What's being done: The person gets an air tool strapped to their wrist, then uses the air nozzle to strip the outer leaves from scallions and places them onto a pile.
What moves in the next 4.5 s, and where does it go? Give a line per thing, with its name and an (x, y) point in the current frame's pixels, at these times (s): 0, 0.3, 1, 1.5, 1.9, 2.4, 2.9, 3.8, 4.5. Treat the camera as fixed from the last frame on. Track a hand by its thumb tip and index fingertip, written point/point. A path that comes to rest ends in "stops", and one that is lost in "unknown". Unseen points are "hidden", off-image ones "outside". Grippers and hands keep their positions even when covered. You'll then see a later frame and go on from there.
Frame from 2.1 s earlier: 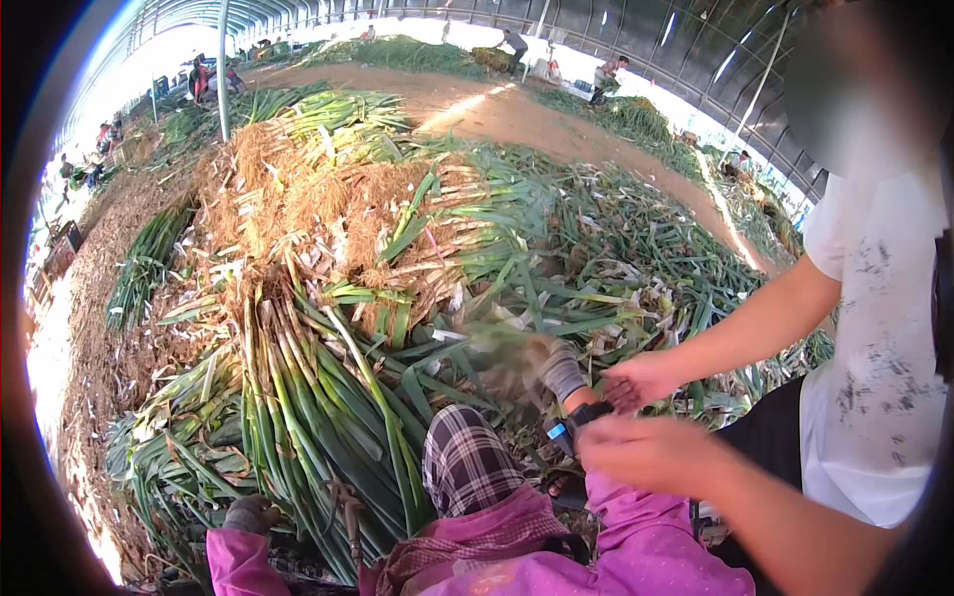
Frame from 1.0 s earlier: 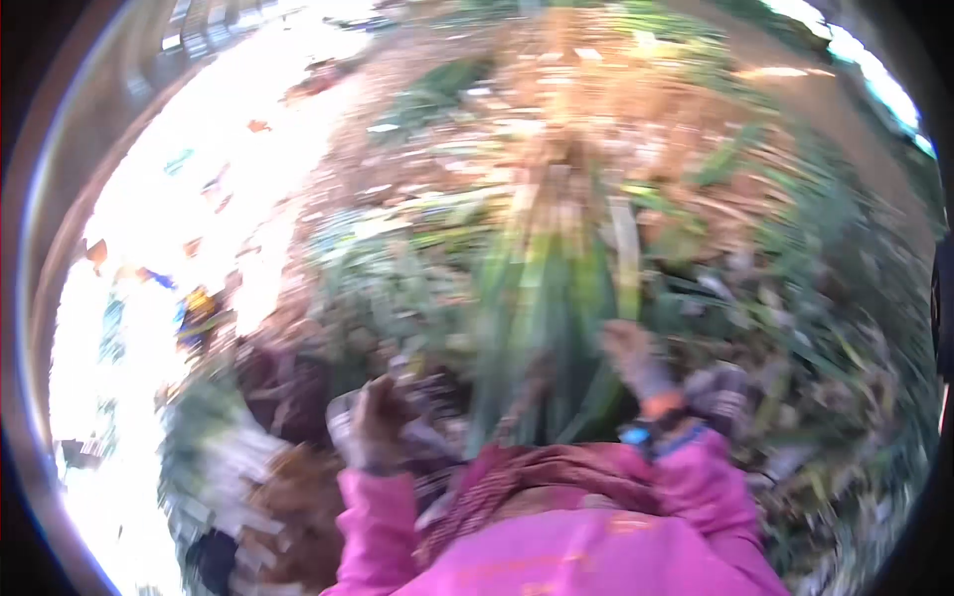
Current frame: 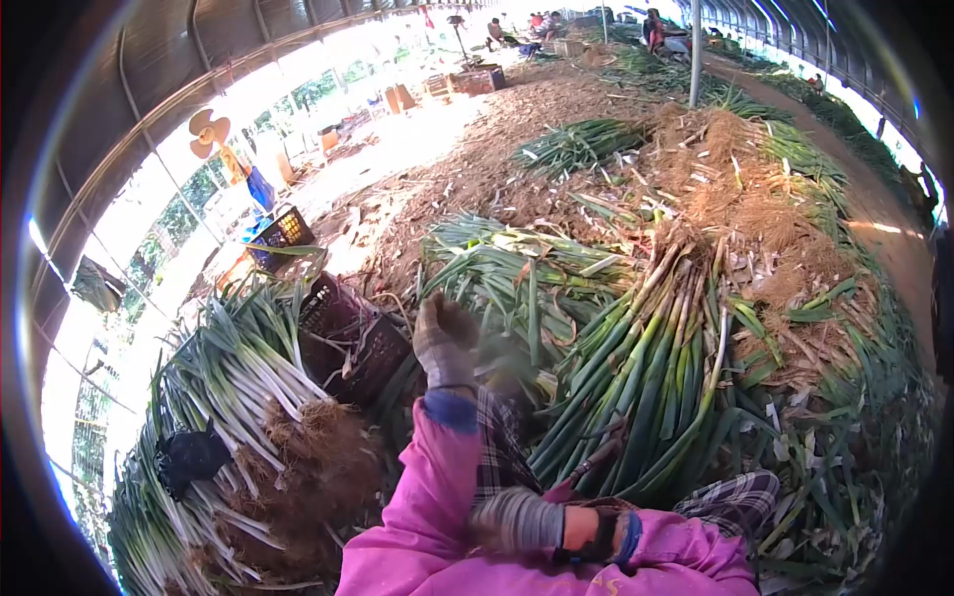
left hand: (425, 302)/(439, 298) (511, 326)/(505, 312) (416, 303)/(420, 311) (413, 288)/(416, 291) (471, 315)/(464, 310) (343, 363)/(346, 364) (323, 465)/(313, 449) (283, 499)/(269, 482) (171, 431)/(164, 416)
right hand: (476, 542)/(473, 533) (481, 554)/(468, 540) (454, 561)/(453, 552) (474, 567)/(459, 559) (421, 504)/(416, 488) (435, 544)/(425, 529) (461, 538)/(451, 527) (667, 420)/(666, 423) (667, 422)/(667, 426)

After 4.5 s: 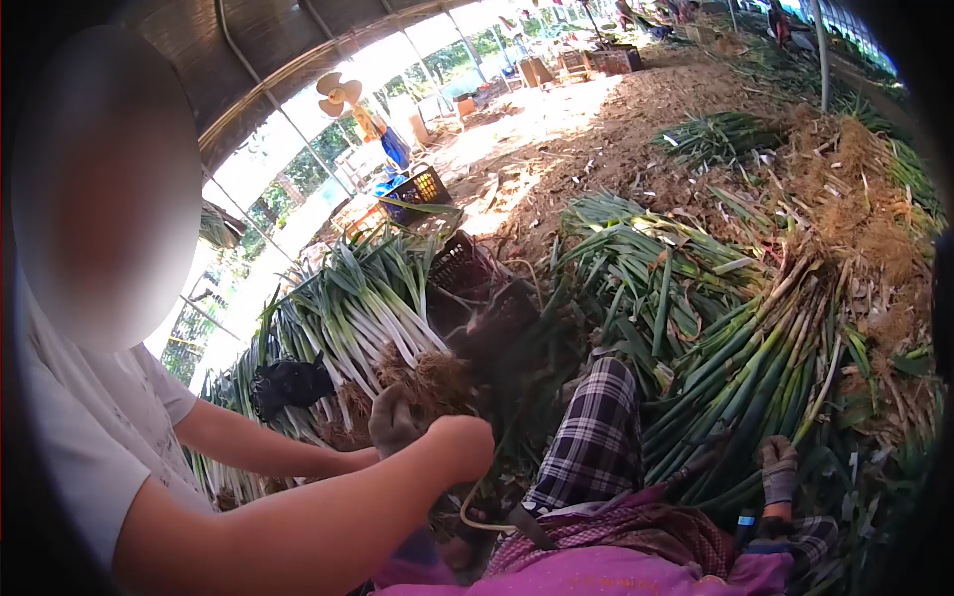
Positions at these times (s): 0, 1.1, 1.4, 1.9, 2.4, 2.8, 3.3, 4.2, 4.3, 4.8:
left hand: (285, 356)/(280, 341) (381, 319)/(380, 312) (438, 333)/(435, 328) (469, 347)/(463, 344) (419, 374)/(429, 374) (374, 404)/(397, 407) (390, 418)/(413, 425) (424, 412)/(449, 426) (420, 414)/(445, 428) (403, 421)/(429, 438)

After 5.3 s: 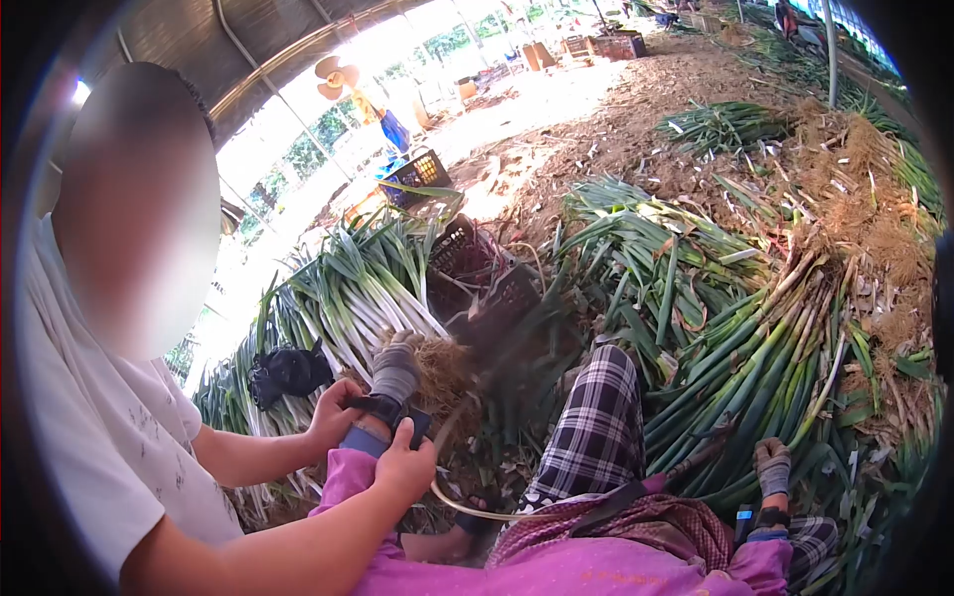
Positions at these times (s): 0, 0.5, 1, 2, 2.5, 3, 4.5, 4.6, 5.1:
left hand: (392, 420)/(420, 439) (388, 422)/(417, 444) (392, 421)/(419, 444) (497, 392)/(504, 411) (418, 442)/(435, 422) (420, 423)/(450, 419) (492, 399)/(480, 401) (495, 403)/(486, 401) (631, 420)/(634, 412)
right hand: (759, 445)/(757, 448) (758, 446)/(758, 450) (761, 449)/(759, 452) (885, 434)/(879, 431) (871, 466)/(872, 459) (782, 443)/(779, 442) (730, 468)/(728, 466) (730, 468)/(728, 467) (697, 444)/(698, 436)

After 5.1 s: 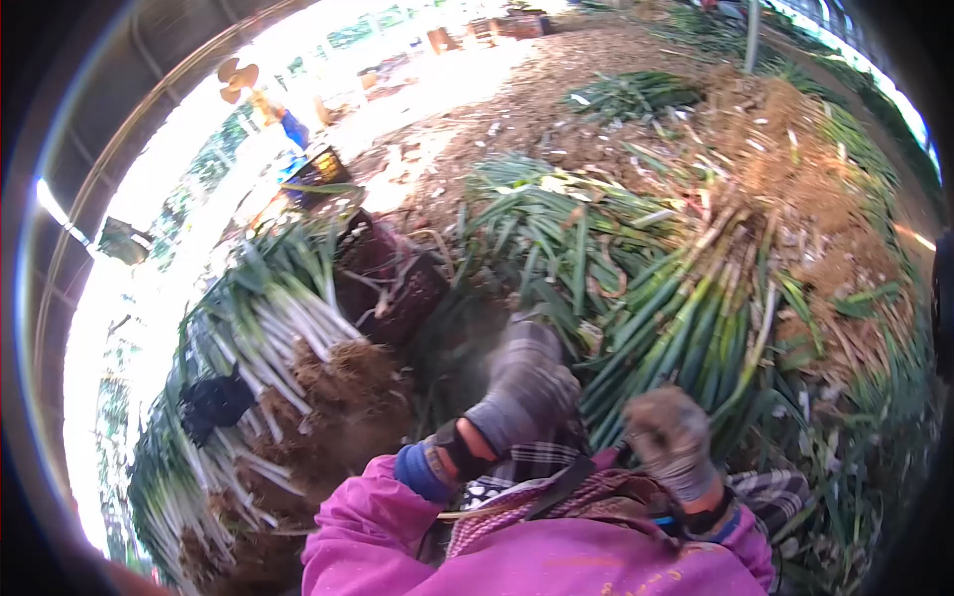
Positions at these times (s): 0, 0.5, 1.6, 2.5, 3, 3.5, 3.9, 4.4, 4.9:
left hand: (560, 403)/(561, 394) (646, 516)/(657, 508) (632, 476)/(646, 472) (643, 379)/(647, 372) (704, 392)/(712, 376) (676, 392)/(675, 387) (674, 443)/(682, 432) (663, 451)/(661, 438) (666, 386)/(652, 377)
right hand: (636, 421)/(636, 413) (607, 452)/(602, 454) (583, 481)/(584, 470) (669, 439)/(668, 430) (602, 460)/(599, 434) (604, 461)/(603, 442) (611, 468)/(603, 424) (607, 472)/(598, 428) (620, 442)/(624, 435)

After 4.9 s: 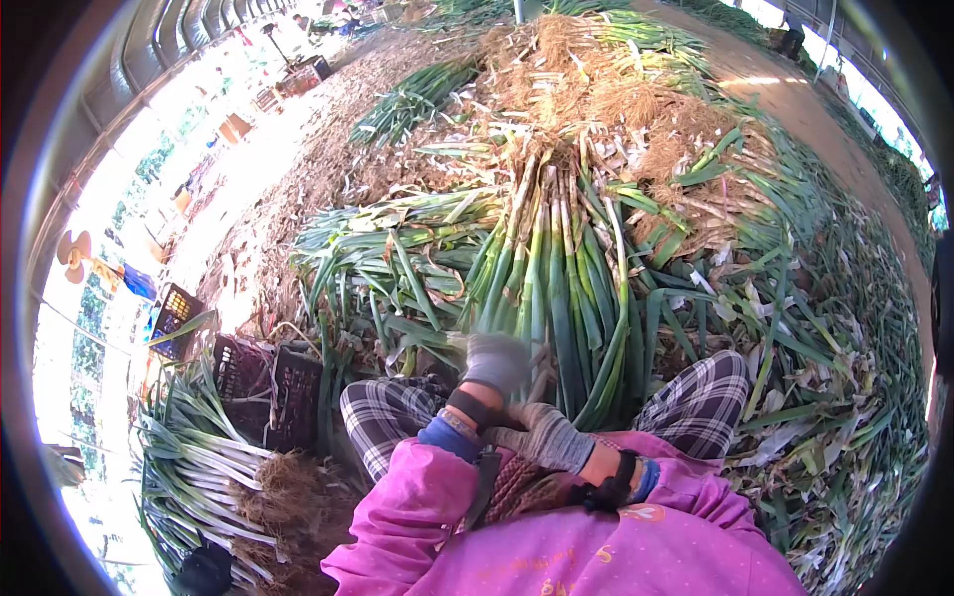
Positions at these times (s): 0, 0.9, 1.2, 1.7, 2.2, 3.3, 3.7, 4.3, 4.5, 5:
left hand: (525, 358)/(508, 357) (508, 362)/(500, 359) (513, 364)/(501, 363) (515, 378)/(509, 370) (594, 488)/(601, 477) (562, 434)/(566, 417) (541, 385)/(541, 367) (541, 369)/(538, 352) (542, 364)/(534, 355) (544, 358)/(534, 352)
right hand: (492, 439)/(498, 428) (487, 442)/(487, 440) (494, 449)/(496, 445) (498, 437)/(497, 449) (493, 452)/(497, 456) (484, 446)/(492, 440) (512, 431)/(516, 432) (497, 445)/(505, 446) (499, 432)/(505, 433) (500, 436)/(503, 438)

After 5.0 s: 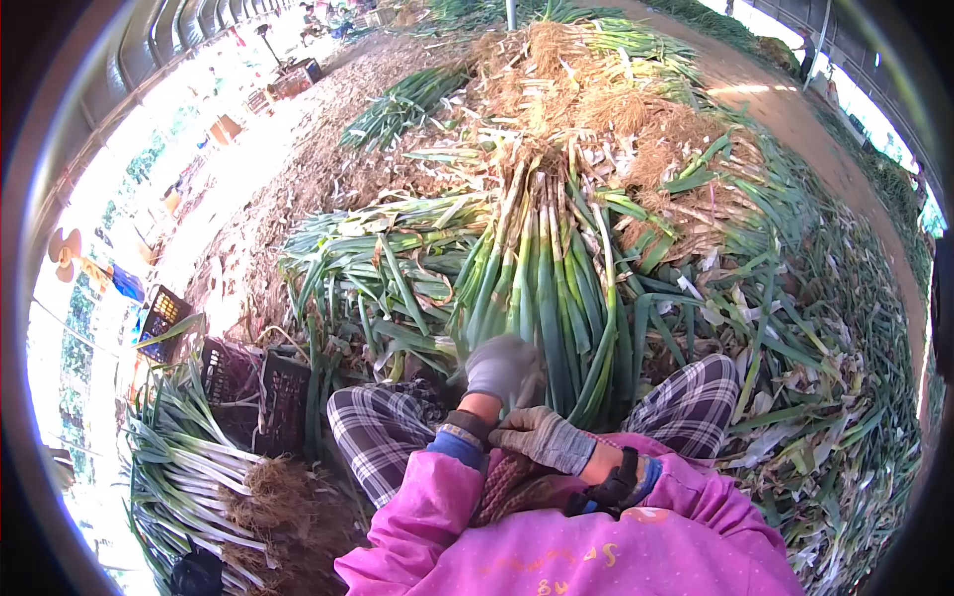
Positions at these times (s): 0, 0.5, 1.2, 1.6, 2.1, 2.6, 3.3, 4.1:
air nozzle tool: (527, 380) (527, 380) (526, 354) (507, 321) (489, 287) (520, 296) (481, 336) (503, 347)
scallion: (613, 298) (613, 298) (611, 290) (595, 286) (546, 317) (541, 327) (579, 299) (599, 305)
left hand: (534, 361)/(524, 356) (500, 370)/(478, 361) (526, 398)/(512, 360) (484, 368)/(482, 311) (475, 328)/(485, 296) (521, 322)/(527, 305) (485, 383)/(462, 349) (504, 390)/(490, 362)
right hand: (492, 438)/(495, 440) (634, 309)/(634, 314) (594, 352)/(615, 346) (574, 343)/(590, 334) (545, 404)/(551, 389) (545, 426)/(553, 413) (556, 347)/(573, 344) (573, 367)/(583, 361)

